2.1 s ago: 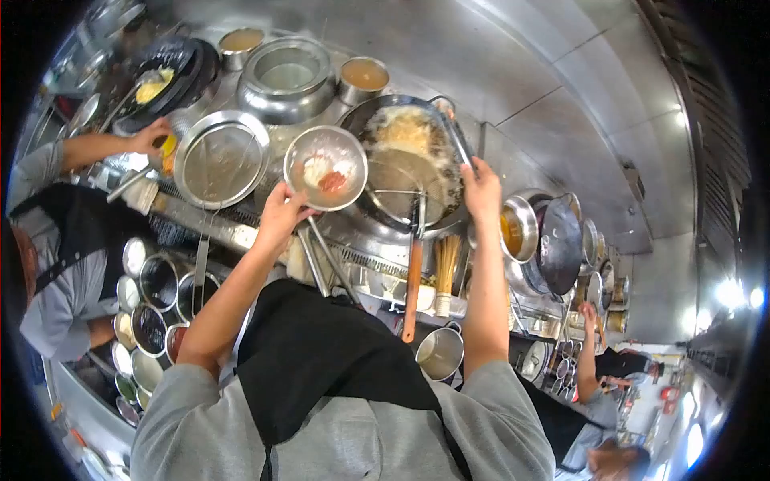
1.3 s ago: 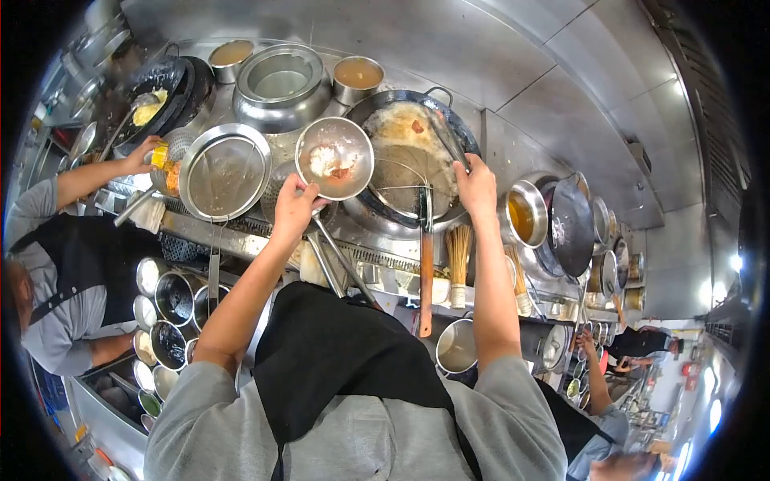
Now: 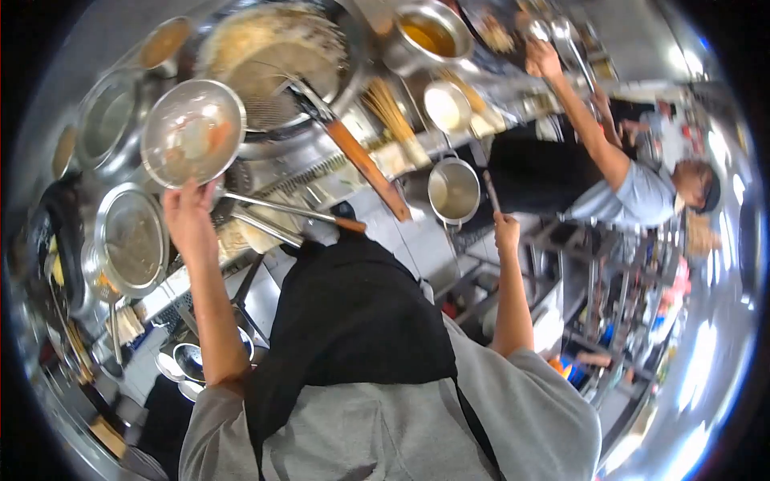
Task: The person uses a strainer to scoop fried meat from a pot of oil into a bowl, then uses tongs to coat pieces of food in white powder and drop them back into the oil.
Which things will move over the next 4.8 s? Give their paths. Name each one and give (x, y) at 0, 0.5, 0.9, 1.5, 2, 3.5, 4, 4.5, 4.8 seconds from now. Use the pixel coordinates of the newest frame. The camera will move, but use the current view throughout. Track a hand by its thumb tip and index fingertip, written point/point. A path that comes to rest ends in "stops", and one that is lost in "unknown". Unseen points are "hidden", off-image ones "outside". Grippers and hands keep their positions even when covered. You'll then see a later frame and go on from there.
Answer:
small steel bowl: (192, 133) (223, 166) (259, 328) (378, 429) (408, 468) hidden hidden hidden hidden
metal tongs: (492, 196) (462, 234) hidden hidden hidden hidden hidden hidden hidden
long steel ladle with wooden tip: (265, 203) (265, 203) (265, 203) (265, 203) (265, 203) (260, 204) (320, 149) (355, 63) (337, 61)
wire mesh strainer with wooden handle: (315, 106) (315, 106) (315, 106) (315, 106) (315, 106) (315, 106) (315, 106) (294, 110) (285, 122)
left hand: (190, 180)/(188, 178) (221, 221)/(212, 210) (286, 363)/(276, 352) (394, 420)/(389, 416) (376, 432)/(374, 430) (309, 353)/(302, 356) (295, 227)/(276, 237) (366, 184)/(351, 185) (346, 210)/(327, 209)
right hand: (493, 213)/(495, 221) (465, 237)/(469, 244) (444, 226)/(449, 227) (375, 252)/(372, 249) (333, 309)/(334, 304) (336, 241)/(334, 234) (423, 230)/(412, 219) (432, 109)/(429, 105) (405, 92)/(406, 92)

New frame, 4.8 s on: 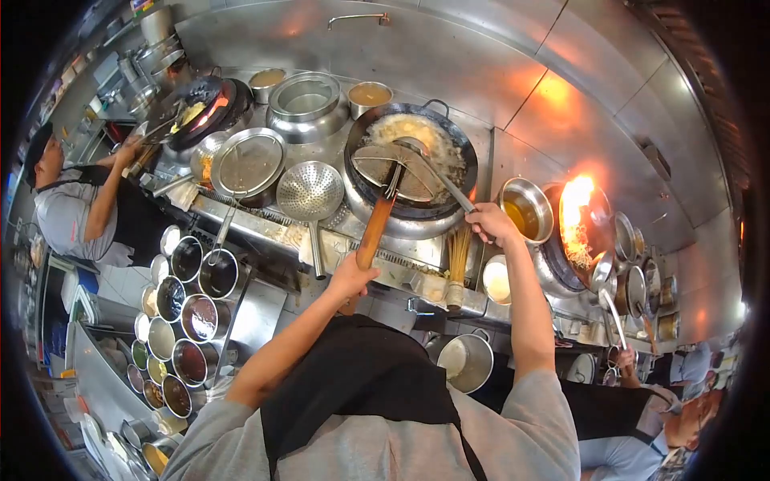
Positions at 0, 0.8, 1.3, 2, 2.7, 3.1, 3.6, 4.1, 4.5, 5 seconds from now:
long steel ladle with wooden tip: (445, 182) (436, 184) (412, 169) (440, 194) (420, 292) (342, 243) (334, 250) stops
wire mesh strainer with wooden handle: (391, 192) (365, 179) (362, 177) (369, 175) (370, 185) stops
left hand: (378, 268)/(368, 260) (308, 243)/(304, 229) (299, 234)/(297, 221) (313, 233)/(307, 220) (283, 240)/(292, 257) (284, 270)/(308, 275) (268, 339)/(272, 341) (268, 402)/(272, 407) (238, 370)/(224, 362) (224, 346)/(224, 347)
right hand: (469, 220)/(471, 221) (451, 231)/(456, 234) (430, 214)/(433, 217) (429, 271)/(431, 265) (425, 370)/(431, 367) (364, 301)/(370, 295) (412, 323)/(418, 312) (417, 324)/(419, 313) (410, 331)/(420, 321) (386, 384)/(393, 385)

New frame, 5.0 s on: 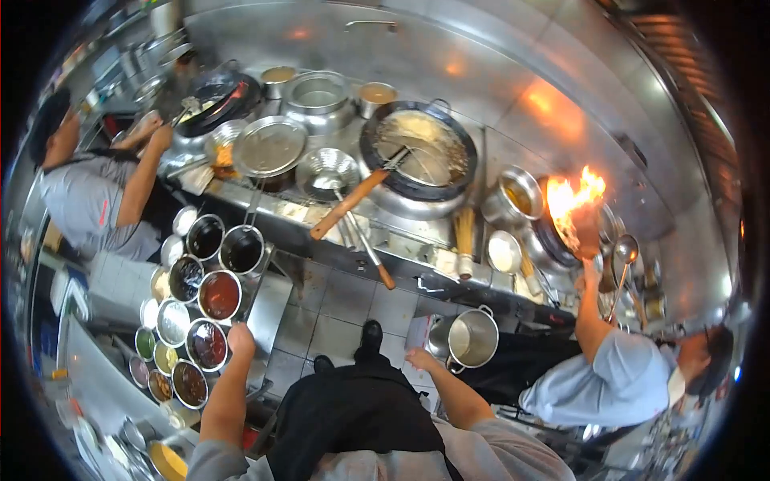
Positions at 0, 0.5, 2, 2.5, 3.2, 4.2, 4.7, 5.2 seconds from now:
right hand: (404, 358)/(410, 360) (417, 368)/(424, 375) (408, 363)/(411, 364) stops

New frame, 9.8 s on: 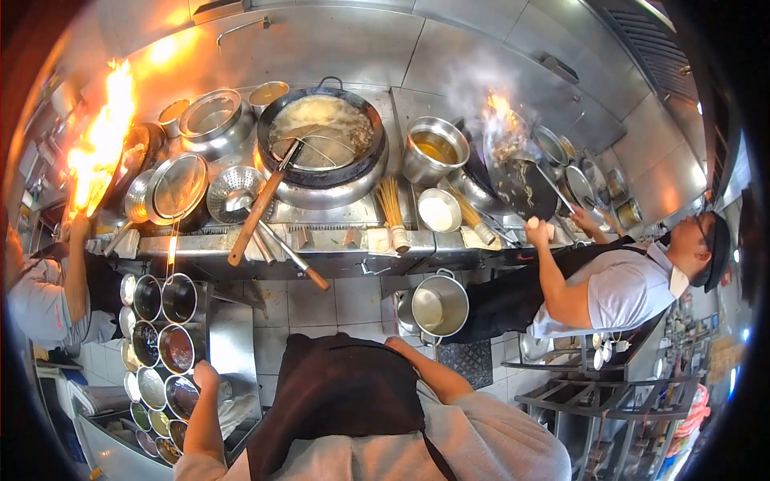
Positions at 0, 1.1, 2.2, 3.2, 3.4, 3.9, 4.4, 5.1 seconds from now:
long steel ladle with wooden tip: (278, 240) (278, 240) (278, 240) (278, 240) (278, 240) (278, 240) (277, 240) (361, 245)
left hand: (205, 365)/(206, 368) (203, 364)/(206, 369) (205, 365)/(206, 368) (306, 344)/(320, 352) (294, 325)/(315, 321) (303, 277)/(309, 278) (283, 256)/(282, 253) (244, 229)/(241, 220)
right hand: (381, 349)/(385, 350) (381, 350)/(384, 350) (378, 348)/(384, 349) (369, 323)/(372, 319) (370, 305)/(379, 287) (381, 295)/(384, 269) (316, 266)/(316, 276) (391, 322)/(392, 319)

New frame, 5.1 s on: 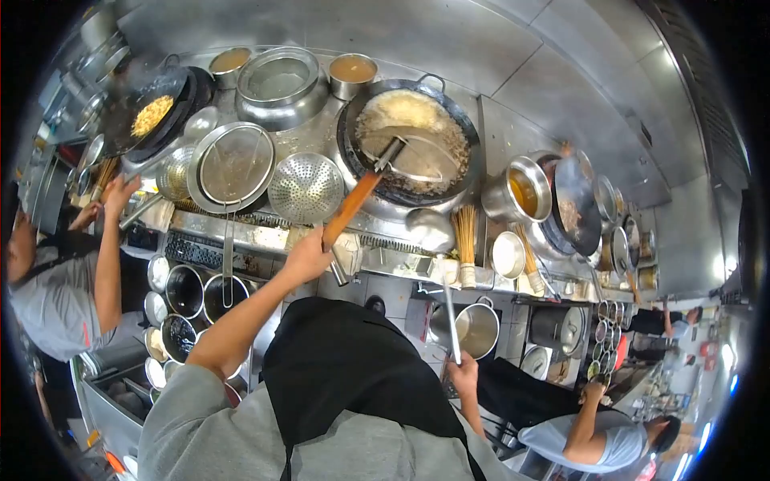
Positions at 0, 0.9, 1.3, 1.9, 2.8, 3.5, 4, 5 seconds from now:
long steel ladle with wooden tip: (448, 295) (450, 228) (456, 229) (467, 207) (450, 211) (454, 212) (449, 176) (477, 181)
wire mesh strainer with wooden handle: (379, 168) (376, 162) (390, 171) (400, 161) (381, 138) (393, 132) (401, 136) (402, 153)
left hand: (328, 253)/(322, 239) (376, 237)/(377, 234) (397, 243)/(398, 240) (382, 248)/(382, 245) (365, 245)/(361, 242) (404, 203)/(397, 204) (416, 197)/(407, 198) (374, 236)/(378, 232)
right hand: (450, 363)/(451, 360) (422, 271)/(427, 265) (431, 271)/(434, 266) (453, 259)/(457, 257) (462, 270)/(468, 261) (450, 273)/(456, 269) (430, 208)/(434, 210) (460, 259)/(464, 252)

